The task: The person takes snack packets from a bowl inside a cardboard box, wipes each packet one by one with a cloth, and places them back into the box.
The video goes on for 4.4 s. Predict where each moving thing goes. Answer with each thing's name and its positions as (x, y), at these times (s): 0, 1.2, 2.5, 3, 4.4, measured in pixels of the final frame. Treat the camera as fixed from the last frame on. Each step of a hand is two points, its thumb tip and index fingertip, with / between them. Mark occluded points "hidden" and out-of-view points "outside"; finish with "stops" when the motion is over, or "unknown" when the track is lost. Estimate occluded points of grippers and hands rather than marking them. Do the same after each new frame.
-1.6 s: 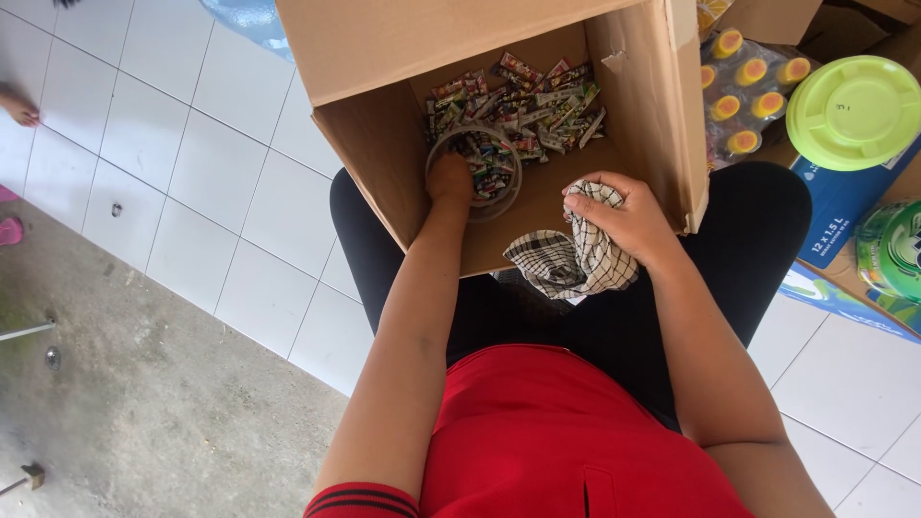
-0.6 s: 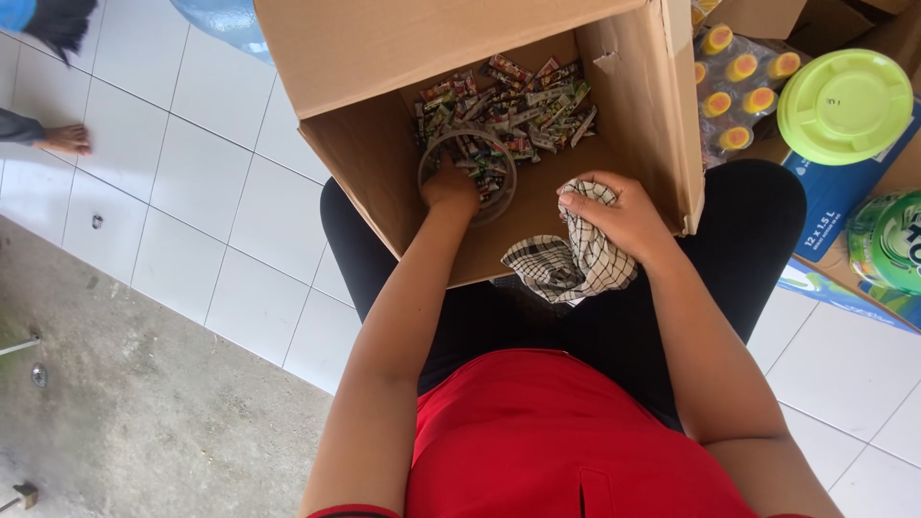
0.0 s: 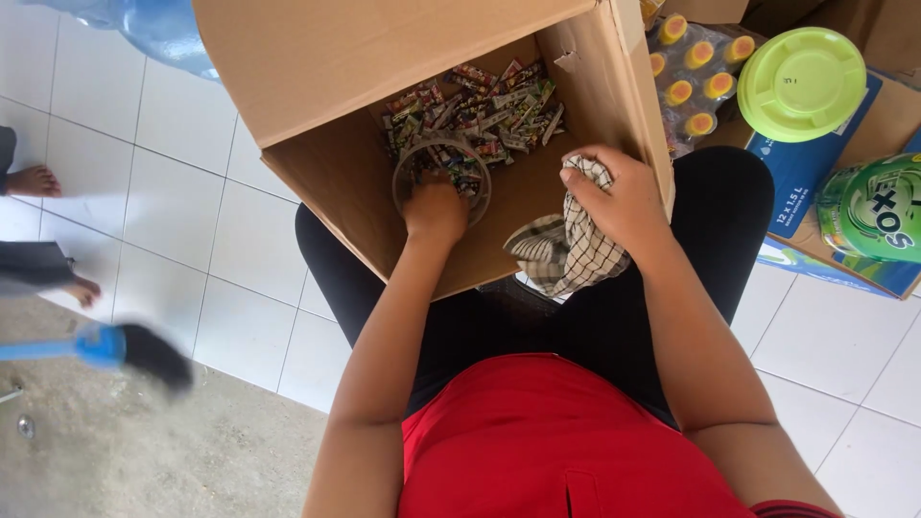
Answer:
checkered cloth: (576, 242) (538, 214) (568, 242) (572, 229) (555, 193)
colorful snack packet: hidden (493, 165) (444, 182) hidden hidden
left hand: (465, 198)/(431, 173) (484, 180)/(490, 157) (460, 189)/(447, 169) (449, 143)/(453, 154) (489, 161)/(503, 154)
right hand: (564, 175)/(572, 159) (511, 179)/(502, 155) (558, 200)/(556, 196) (563, 181)/(560, 177) (513, 154)/(512, 136)

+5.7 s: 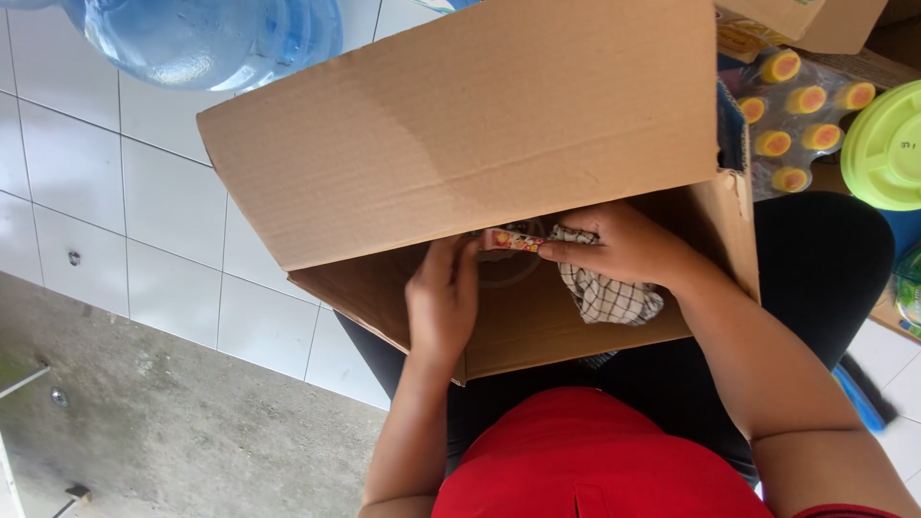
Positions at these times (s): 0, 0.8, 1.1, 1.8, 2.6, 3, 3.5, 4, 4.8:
checkered cloth: (607, 288) (523, 293) (516, 290) (528, 268) (519, 262) (523, 263) (615, 202) (623, 182) (615, 263)
large open cardboard box: (511, 194) (535, 205) (519, 204) (512, 221) (511, 232) (511, 231) (523, 226) (513, 207) (511, 229)
left hand: (471, 245)/(465, 227) (412, 292)/(406, 280) (402, 296)/(395, 286) (402, 304)/(397, 296) (401, 311)/(396, 302) (404, 312)/(402, 303) (402, 305)/(403, 298) (403, 288)/(405, 279) (450, 331)/(445, 327)
right hand: (544, 256)/(544, 243) (471, 236)/(491, 211) (469, 248)/(488, 222) (476, 254)/(462, 227) (483, 232)/(468, 206) (475, 237)/(471, 210) (602, 157)/(605, 150) (589, 168)/(597, 144) (575, 226)/(584, 196)

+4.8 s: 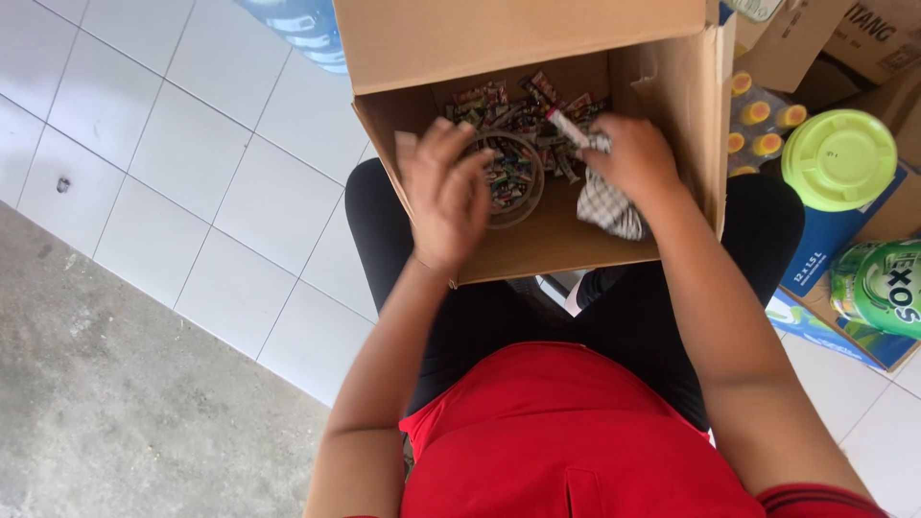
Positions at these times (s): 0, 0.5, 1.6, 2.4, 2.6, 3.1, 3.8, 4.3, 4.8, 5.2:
checkered cloth: (607, 201) (614, 239) (593, 295) (545, 218) (537, 215) (639, 191) (618, 187) (619, 183) (623, 251) (641, 226)
large open cardboard box: (535, 115) (535, 115) (535, 115) (561, 132) (561, 132) (552, 132) (551, 120) (547, 120) stops
pink-red snack packet: (567, 128) (542, 196) (535, 254) (506, 156) (497, 155) hidden hidden hidden hidden hidden
green snack packet: hidden hidden hidden hidden hidden hidden hidden hidden (587, 215) (543, 224)
left hand: (477, 171)/(482, 147) (521, 197)/(518, 171) (509, 234)/(520, 222) (436, 207)/(385, 173) (436, 210)/(392, 172) (432, 209)/(388, 173) (431, 204)/(392, 166) (429, 203)/(389, 164) (568, 212)/(579, 182) (569, 238)/(576, 243)
right hand: (581, 158)/(591, 139) (597, 219)/(620, 185) (556, 286)/(559, 277) (513, 171)/(515, 149) (502, 171)/(501, 152) (608, 169)/(613, 170) (599, 176)/(605, 157) (600, 168)/(605, 158) (605, 223)/(608, 205) (547, 244)/(548, 223)

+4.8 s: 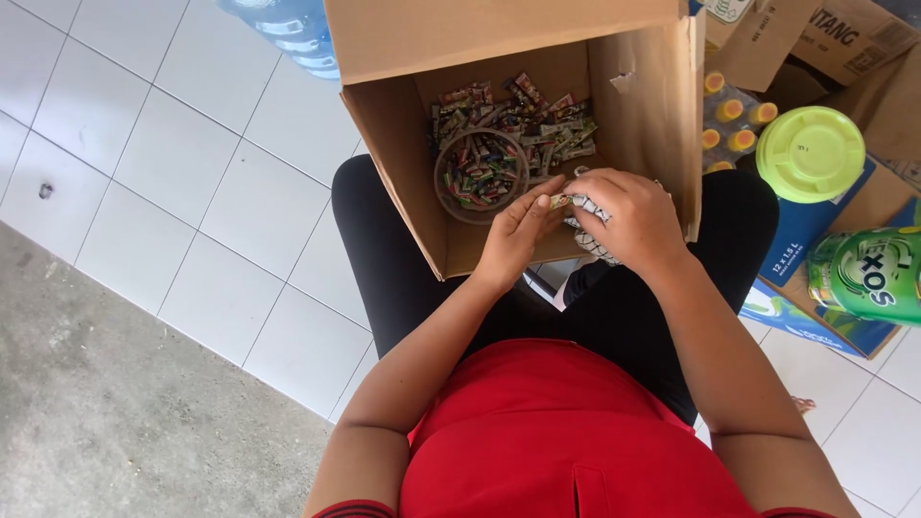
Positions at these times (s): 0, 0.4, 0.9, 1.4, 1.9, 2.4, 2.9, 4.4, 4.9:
checkered cloth: (593, 230) (608, 204) (566, 260) (568, 270) (522, 209) (549, 178) (554, 173) (624, 199) (547, 199)
green snack packet: (558, 201) (519, 215) (538, 222) (515, 213) (485, 157) hidden hidden hidden hidden
left hand: (541, 200)/(550, 174) (546, 231)/(553, 237) (516, 217)/(524, 200) (521, 224)/(519, 207) (413, 202)/(353, 178) (422, 204)/(373, 167) (425, 205)/(373, 168) (595, 171)/(598, 156) (523, 188)/(543, 191)
right hand: (575, 205)/(576, 187) (522, 227)/(522, 208) (540, 236)/(534, 209) (544, 249)/(539, 232) (490, 174)/(482, 153) (493, 168)/(481, 144) (503, 173)/(496, 165) (612, 203)/(624, 176) (533, 214)/(546, 167)

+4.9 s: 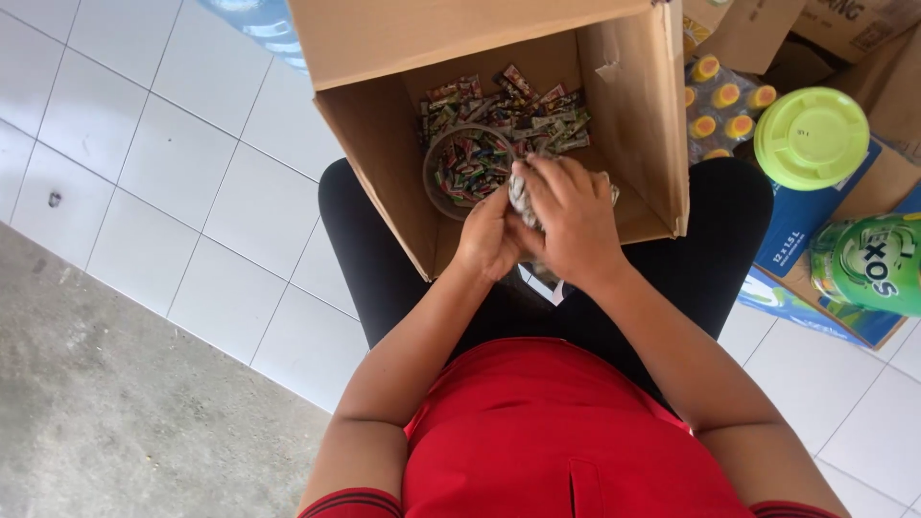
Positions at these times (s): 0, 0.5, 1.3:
checkered cloth: (530, 201) (537, 265) (510, 234)
large open cardboard box: (504, 115) (504, 115) (532, 130)
yellow-green snack packet: hidden (521, 248) (472, 190)
left hand: (512, 187)/(533, 189) (510, 227)/(533, 220) (380, 227)/(357, 203)
right hand: (516, 216)/(528, 169) (515, 264)/(518, 235) (479, 196)/(492, 198)

